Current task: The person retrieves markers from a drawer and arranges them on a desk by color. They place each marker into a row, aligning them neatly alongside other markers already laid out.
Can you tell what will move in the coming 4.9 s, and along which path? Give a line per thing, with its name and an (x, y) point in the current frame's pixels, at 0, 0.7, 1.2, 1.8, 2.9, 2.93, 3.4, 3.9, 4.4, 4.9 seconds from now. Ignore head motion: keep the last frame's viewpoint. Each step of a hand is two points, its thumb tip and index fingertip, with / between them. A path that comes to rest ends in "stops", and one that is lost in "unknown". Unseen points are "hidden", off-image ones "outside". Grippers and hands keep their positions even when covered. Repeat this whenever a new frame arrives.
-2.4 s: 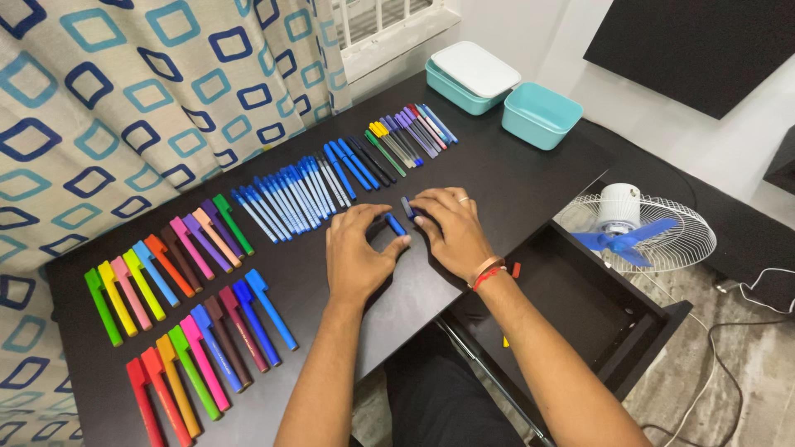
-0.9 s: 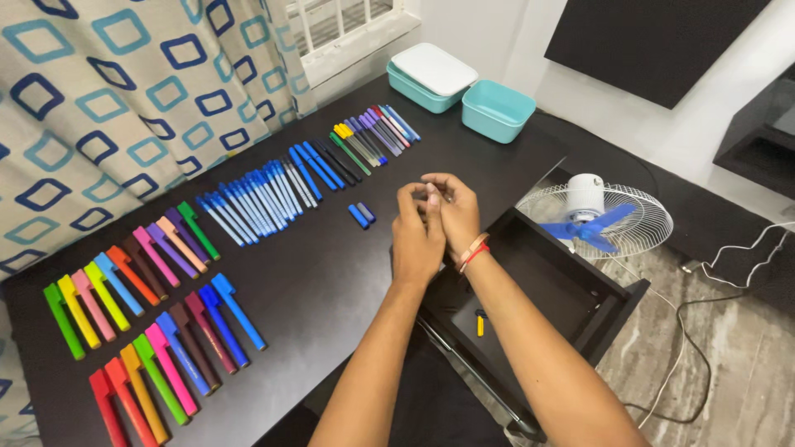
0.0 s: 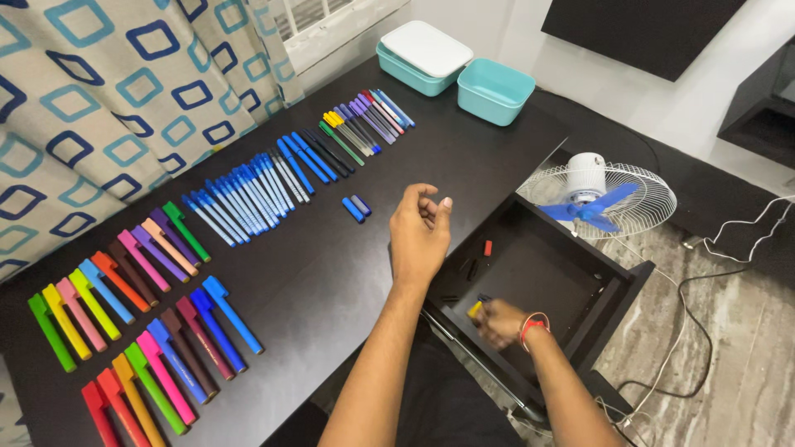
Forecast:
orange-red marker cap: (487, 248) (493, 252) (498, 255) (521, 195) (406, 194) (404, 197) (338, 216) stops
left hand: (449, 201)/(436, 193) (447, 203)/(437, 195) (446, 203)/(437, 196) (448, 204)/(438, 196) (424, 200)/(402, 183) (422, 203)/(398, 186) (357, 225)/(334, 205) (350, 225)/(325, 207) (430, 199)/(428, 180) (433, 209)/(431, 204)
right hand: (477, 315)/(472, 320) (490, 277)/(486, 259) (493, 257)/(506, 242) (517, 198)/(535, 174) (428, 178)/(424, 173) (430, 176)/(424, 173) (427, 177)/(421, 177) (426, 180)/(418, 180) (426, 179)/(421, 179) (487, 203)/(497, 193)

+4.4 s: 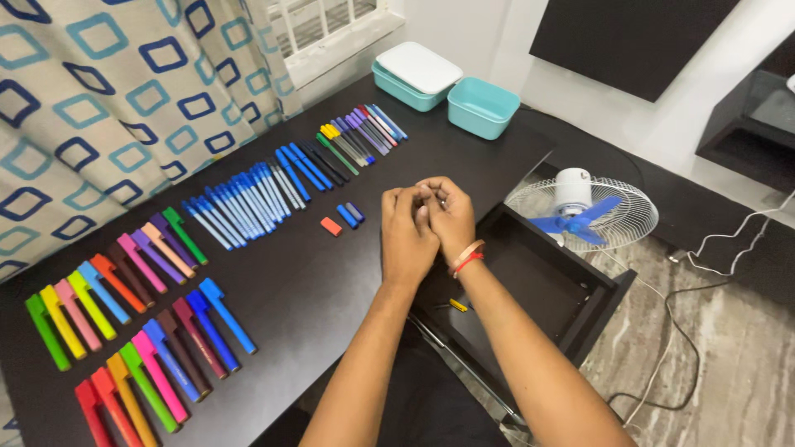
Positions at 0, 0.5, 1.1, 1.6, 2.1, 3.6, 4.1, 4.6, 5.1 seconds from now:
black pen cap: (478, 311) (478, 311) (480, 305) (526, 199) (412, 175) (367, 208) stops
left hand: (425, 206)/(423, 188) (428, 216)/(426, 212) (429, 214)/(420, 223) (428, 218)/(422, 218) (422, 223)/(397, 189) (380, 214)/(349, 173) (416, 221)/(409, 190) (435, 231)/(430, 219) (433, 232)/(428, 222)
right hand: (421, 189)/(417, 188) (480, 212)/(489, 202) (481, 312)/(486, 303) (522, 209)/(533, 201) (412, 186)/(415, 177) (402, 195)/(406, 191) (415, 184)/(414, 184) (436, 176)/(426, 178) (503, 236)/(502, 239)

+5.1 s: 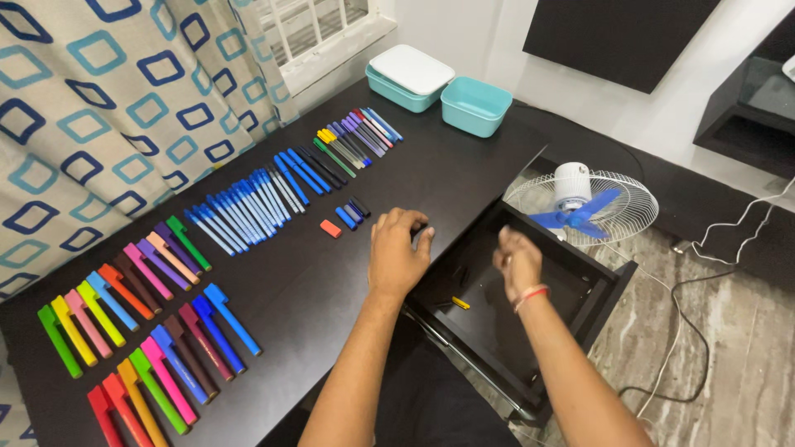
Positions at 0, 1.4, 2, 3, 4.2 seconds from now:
yellow pen cap: (461, 303) (409, 173) (412, 173) (417, 161) (416, 162)
left hand: (430, 232)/(425, 222) (426, 238)/(410, 203) (408, 187)/(403, 146) (426, 172)/(395, 132) (376, 219)/(352, 180)
right hand: (501, 235)/(500, 238) (407, 182)/(412, 171) (410, 182)/(427, 156) (429, 169)/(443, 152) (426, 169)/(431, 165)

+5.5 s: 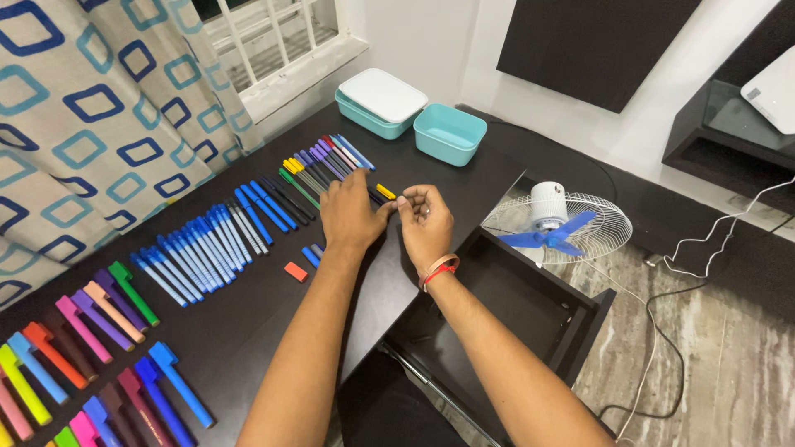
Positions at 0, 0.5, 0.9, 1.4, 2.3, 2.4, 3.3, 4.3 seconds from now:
blue pen cap: (311, 257) (311, 257) (311, 257) hidden hidden hidden (336, 224) (366, 206)
purple-grey pen cap: (318, 251) (318, 251) (317, 251) (353, 210) (372, 202) stops
left hand: (391, 206)/(365, 174) (332, 224)/(319, 205) (333, 264)/(307, 220) (370, 221)/(342, 183) (378, 213)/(356, 177) (362, 209)/(343, 185) (355, 236)/(327, 198) (339, 226)/(309, 198)

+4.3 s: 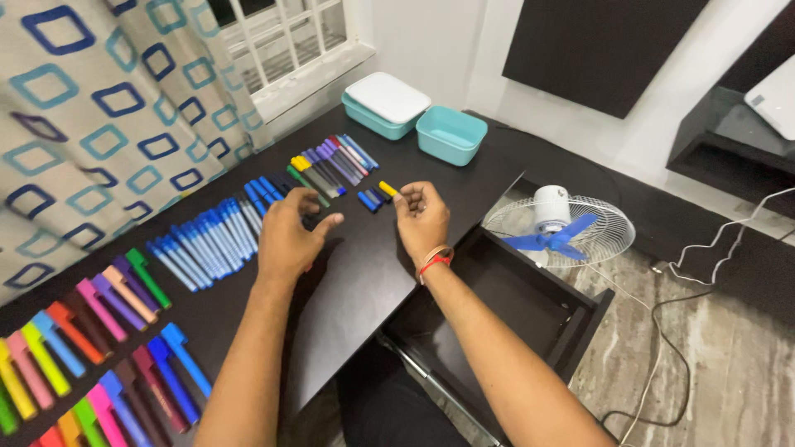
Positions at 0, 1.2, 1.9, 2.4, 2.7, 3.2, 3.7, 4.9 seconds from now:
black pen cap: hidden hidden hidden hidden (460, 297) (462, 296) (454, 192) (353, 219)
left hand: (342, 219)/(314, 193) (378, 220)/(351, 186) (402, 225)/(384, 206) (432, 245)/(419, 224) (432, 246)/(418, 228) (433, 245)/(420, 229) (395, 218)/(401, 216) (356, 216)/(341, 193)
right hand: (396, 195)/(402, 192) (398, 195)/(403, 192) (407, 195)/(412, 193) (461, 223)/(467, 218) (452, 304)/(466, 284) (455, 307)/(468, 281) (436, 199)/(474, 179) (360, 236)/(362, 186)

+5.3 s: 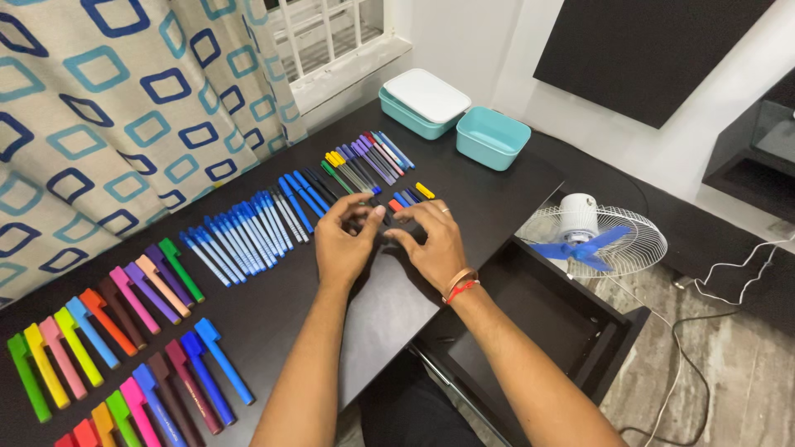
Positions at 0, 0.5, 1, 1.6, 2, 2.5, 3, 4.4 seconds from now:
black pen cap: (388, 220) (411, 216) (442, 190) (430, 186) (429, 187) (429, 187) (429, 187) hidden
left hand: (382, 211)/(372, 197) (385, 208)/(376, 201) (381, 206)/(370, 199) (383, 208)/(376, 210) (380, 209)/(374, 210) (475, 210)/(468, 211) (459, 218)/(454, 214) (414, 213)/(400, 203)
right hand: (391, 233)/(400, 217) (404, 221)/(403, 206) (437, 193)/(441, 182) (433, 189)/(434, 184) (454, 188)/(453, 180) (463, 200)/(460, 191) (487, 294)/(490, 286) (417, 214)/(420, 182)

